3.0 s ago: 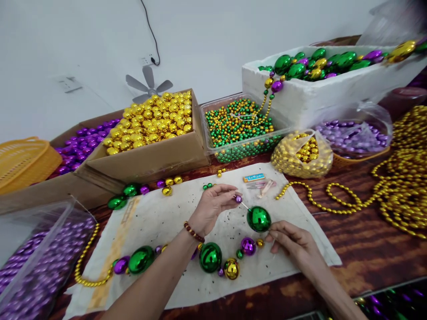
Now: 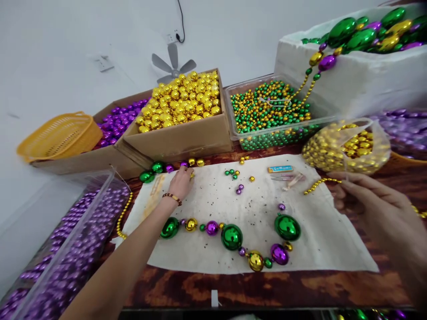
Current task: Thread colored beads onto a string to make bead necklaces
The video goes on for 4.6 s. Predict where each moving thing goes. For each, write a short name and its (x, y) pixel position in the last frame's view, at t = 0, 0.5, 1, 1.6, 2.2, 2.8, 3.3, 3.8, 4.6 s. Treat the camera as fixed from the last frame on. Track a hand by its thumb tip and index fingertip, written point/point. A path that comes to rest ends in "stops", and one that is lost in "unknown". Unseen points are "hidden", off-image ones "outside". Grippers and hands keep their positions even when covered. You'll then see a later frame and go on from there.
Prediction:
long beading needle: (346, 165) (292, 192) (282, 192) (284, 195) (279, 176) (278, 179) (277, 180) (280, 183) (278, 186)
medium gold bead: (191, 174) (256, 178) (256, 168) (262, 166) (288, 183) (287, 187) (289, 189) stops
small green bead: (227, 172) (227, 172) (227, 172) (227, 172) (227, 172) (227, 172) hidden hidden (244, 168)
left hand: (191, 178)/(194, 172) (254, 174)/(259, 171) (251, 162)/(258, 163) (256, 163)/(261, 158) (289, 182)/(291, 176) (243, 187)/(242, 186) (241, 177)/(243, 177) (230, 176)/(232, 177) (246, 165)/(250, 164)
right hand: (340, 181)/(332, 175) (310, 201)/(308, 204) (308, 213)/(300, 213) (304, 213)/(299, 216) (301, 198)/(292, 192) (298, 195)/(295, 198) (299, 196)/(296, 199) (301, 198)/(297, 201) (301, 200)/(295, 204)

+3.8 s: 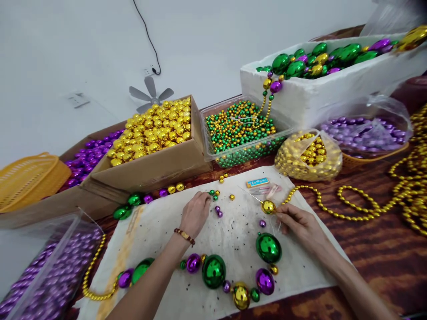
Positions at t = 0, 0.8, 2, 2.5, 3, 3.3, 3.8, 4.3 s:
long beading needle: (259, 200) (255, 205) (254, 195) (258, 184) (249, 198) (249, 201) stops
medium gold bead: (268, 207) (264, 210) (265, 205) (266, 199) (264, 208) (261, 208) (260, 208) (259, 205)
small green bead: hidden (220, 190) (256, 196) (260, 188) (252, 200) (249, 200) (249, 199) (249, 196)
medium purple bead: (147, 199) (147, 199) hidden (174, 201) (217, 179) (221, 179) (223, 179) (235, 183)
left hand: (210, 199)/(212, 200) (218, 190)/(224, 187) (153, 199)/(152, 192) (171, 194)/(177, 195) (213, 177)/(219, 176) (216, 175)/(223, 177) (218, 176)/(224, 177) (233, 183)/(234, 173)
right hand: (279, 214)/(277, 218) (277, 217)/(273, 222) (273, 216)/(274, 214) (273, 210)/(272, 212) (275, 215)/(274, 221) (273, 216)/(271, 221) (272, 215)/(271, 221) (269, 213)/(270, 221)

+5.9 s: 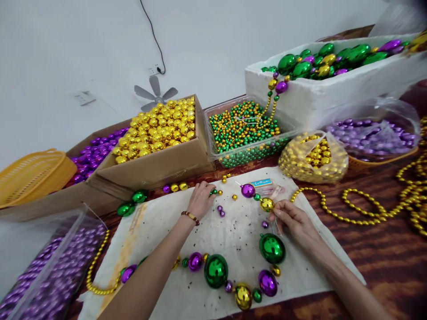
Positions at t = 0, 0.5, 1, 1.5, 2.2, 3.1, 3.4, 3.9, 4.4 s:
long beading needle: (254, 195) (254, 195) (254, 194) (253, 194) (253, 196) (254, 195) (239, 186) (246, 180) (244, 70)
medium gold bead: (267, 204) (267, 204) (266, 203) (267, 204) (266, 206) (266, 203) (265, 210) (263, 216) (263, 216)
small green bead: (257, 196) (256, 197) (256, 196) (256, 197) (255, 198) (256, 196) (257, 207) (256, 208) (252, 214)
medium purple bead: (248, 190) (247, 189) (247, 189) (247, 190) (246, 192) (249, 192) (253, 204) (255, 202) (257, 205)
small gold bead: (220, 192) (220, 192) (220, 192) (227, 183) (229, 181) (238, 185) (248, 197) hidden hidden
left hand: (214, 194)/(218, 190) (217, 194)/(220, 189) (221, 195)/(224, 192) (226, 183)/(228, 180) (229, 183)/(231, 178) (237, 181)/(236, 186) (231, 175)/(231, 182) (238, 168)/(238, 175) (254, 193)/(258, 176)
right hand: (275, 209)/(276, 215) (275, 208)/(276, 213) (275, 208)/(276, 214) (276, 208)/(275, 213) (277, 209)/(276, 216) (275, 208)/(276, 213) (280, 205)/(279, 209) (254, 192)/(254, 197) (247, 138)/(251, 151)

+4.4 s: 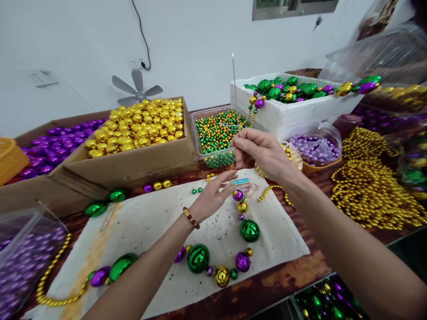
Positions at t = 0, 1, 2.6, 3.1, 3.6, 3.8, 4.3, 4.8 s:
long beading needle: (236, 93) (236, 64) (205, 86) (210, 140) (212, 170) (197, 192) (192, 210) (190, 205)
medium gold bead: (242, 207) (233, 219) (240, 224) stops
small green bead: (233, 207) (226, 218) (229, 227) (229, 227) (229, 227) hidden hidden hidden
medium purple bead: (238, 196) (218, 217) (221, 229) stops
large green bead: (117, 196) (117, 196) (117, 196) (113, 196) (133, 198) (152, 190) (164, 180) (172, 183)
left hand: (236, 185)/(239, 172) (218, 212)/(223, 211) (211, 223)/(214, 223) (117, 192)/(106, 195) (128, 195)/(128, 186) (140, 185)/(148, 179) (150, 174)/(161, 173) (157, 176)/(163, 168)
right hand: (235, 139)/(237, 149) (240, 106)/(233, 114) (213, 133)/(207, 133) unknown

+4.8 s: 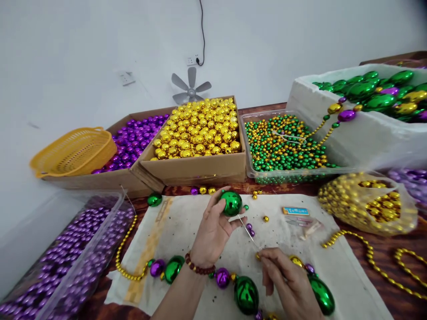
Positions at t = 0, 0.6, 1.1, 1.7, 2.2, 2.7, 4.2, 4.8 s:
long beading needle: (248, 233) (280, 199) (306, 205) (273, 210) (274, 214) (250, 228) (231, 241) (232, 224)
large green bead: (231, 203) (286, 222) (306, 231) (284, 232) (285, 234) (262, 244) (240, 256) (240, 265)
small purple bead: (249, 227) (249, 227) (249, 227) (249, 227) (242, 220) (233, 211) (238, 251) hidden
left hand: (223, 199)/(227, 187) (240, 217)/(244, 212) (263, 216)/(267, 219) (253, 206)/(254, 205) (251, 228)/(257, 227) (231, 210)/(235, 207) (224, 230)/(231, 226) (196, 196)/(195, 188)
right hand: (266, 259)/(258, 261) (292, 242)/(289, 251) (304, 252)/(299, 253) (291, 253)/(287, 258) (292, 255)/(290, 260) (276, 266)/(270, 273) (251, 248)/(244, 243) (241, 246)/(235, 251)

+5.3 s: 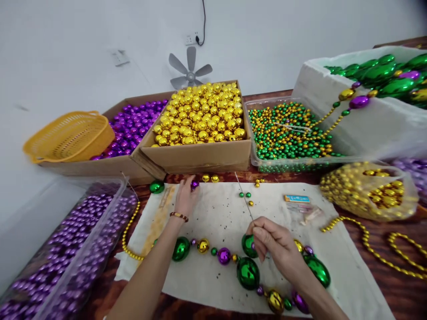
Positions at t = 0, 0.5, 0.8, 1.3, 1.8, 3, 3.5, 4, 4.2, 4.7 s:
long beading needle: (244, 197) (263, 190) (256, 201) (262, 211) (244, 220) (244, 225) (250, 221) (255, 216) (255, 216) (245, 215)
medium purple bead: (194, 184) (222, 208) (222, 200) (228, 196) stops
medium gold bead: (215, 179) (215, 179) (215, 179) (219, 183) (225, 191) (231, 200) (255, 232) (260, 229) (261, 232) (256, 232)
small green bead: (242, 195) (242, 195) (242, 195) (242, 195) (242, 195) (242, 195) (242, 195) (244, 188) (244, 185) (231, 192)
left hand: (199, 187)/(197, 178) (223, 204)/(224, 199) (222, 203)/(227, 191) (218, 182)/(222, 177) (221, 188)/(227, 184) (226, 194)/(232, 190) (250, 207)/(255, 205) (250, 195)/(253, 197) (251, 189)/(252, 187) (230, 191)/(237, 187)
right hand: (255, 228)/(250, 238) (272, 226)/(264, 233) (268, 239)/(259, 237) (270, 253)/(259, 249) (260, 250)/(251, 243) (258, 249)/(249, 244) (263, 248)/(256, 252) (268, 249)/(261, 247) (268, 247)/(260, 249) (268, 249)/(260, 245)

